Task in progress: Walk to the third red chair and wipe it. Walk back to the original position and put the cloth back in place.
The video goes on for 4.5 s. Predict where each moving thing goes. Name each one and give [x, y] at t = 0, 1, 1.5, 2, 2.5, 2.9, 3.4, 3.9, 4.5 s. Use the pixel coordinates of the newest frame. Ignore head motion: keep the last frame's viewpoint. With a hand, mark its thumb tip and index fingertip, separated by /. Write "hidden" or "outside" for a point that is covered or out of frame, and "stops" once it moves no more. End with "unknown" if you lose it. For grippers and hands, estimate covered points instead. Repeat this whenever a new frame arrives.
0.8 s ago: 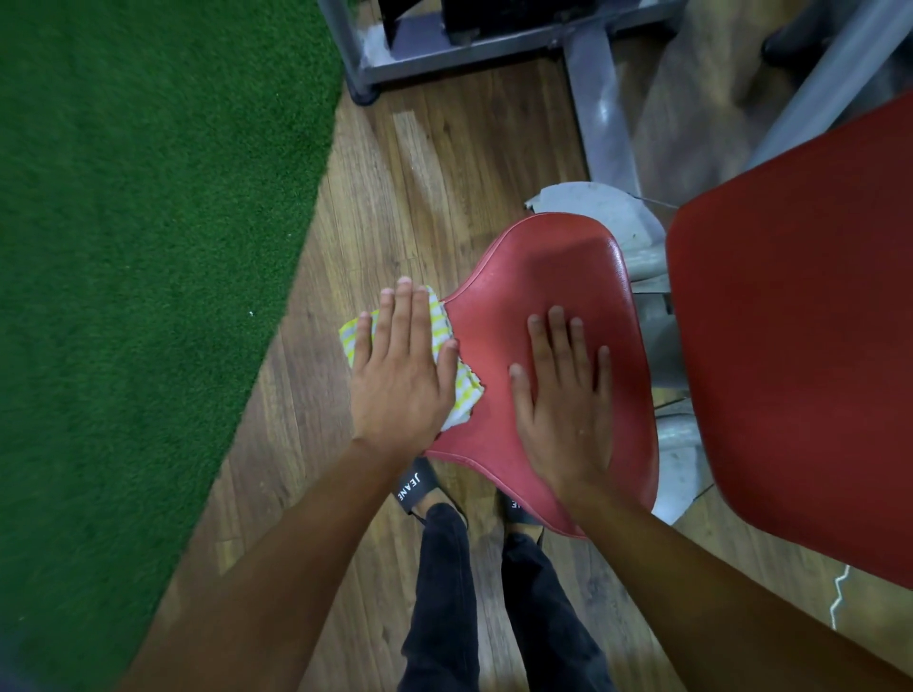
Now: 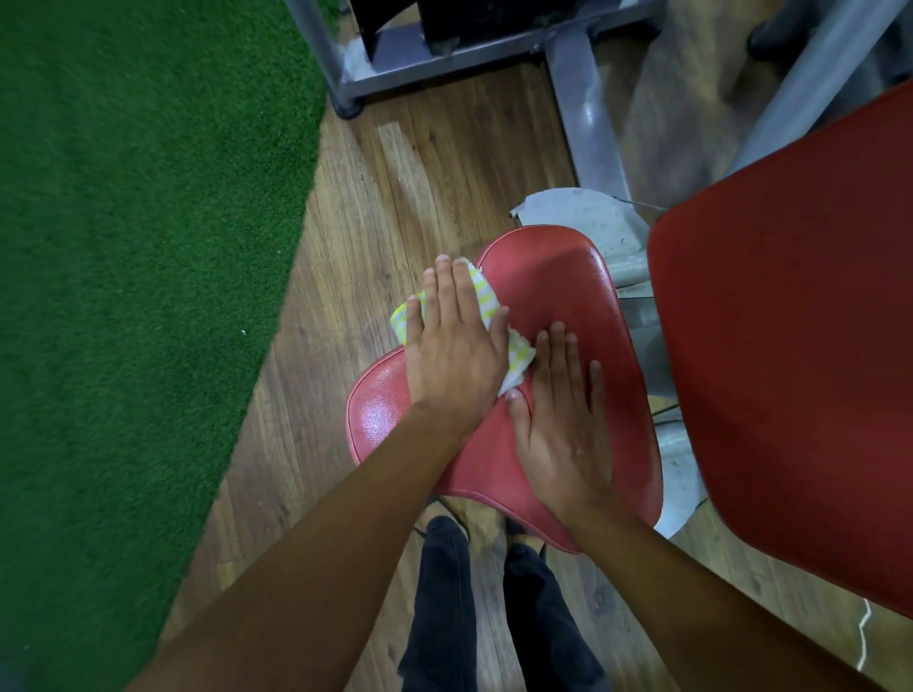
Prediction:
yellow and white striped cloth: [462, 325] [444, 399] [482, 379] [489, 374] [505, 378] [501, 360] [500, 401] outside hidden
left hand: [495, 309]/[450, 269] [359, 419]/[352, 369] [388, 422]/[382, 369] [389, 421]/[385, 369] [394, 421]/[385, 369] [398, 418]/[387, 369] [392, 430]/[377, 371] outside unknown
right hand: [521, 387]/[555, 339] [392, 427]/[435, 356] [476, 420]/[458, 331] [486, 394]/[466, 338] [497, 395]/[476, 338] [496, 375]/[472, 303] [513, 409]/[473, 349] outside unknown

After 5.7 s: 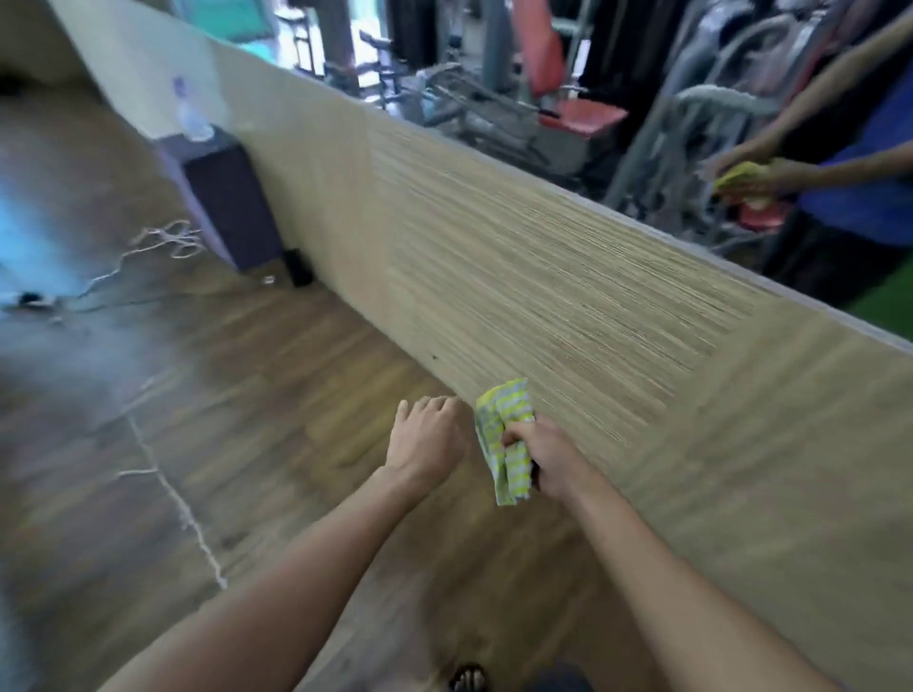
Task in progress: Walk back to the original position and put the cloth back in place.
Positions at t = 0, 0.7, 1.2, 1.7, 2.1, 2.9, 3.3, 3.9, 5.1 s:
yellow and white striped cloth: [505, 441] [341, 232] [243, 183] [214, 128] [187, 114] [203, 139] [204, 147] [203, 146] [197, 148]
left hand: [447, 420]/[453, 400] [299, 241]/[295, 233] [200, 182]/[200, 177] [184, 127]/[185, 127] [161, 119]/[162, 119] [186, 153]/[180, 148] stops
right hand: [500, 439]/[496, 427] [336, 229]/[328, 230] [235, 176]/[235, 185] [209, 124]/[208, 130] [182, 112]/[182, 115] [202, 138]/[197, 139] [195, 151]/[199, 146] [210, 146]/[217, 145] [206, 143]/[214, 145]

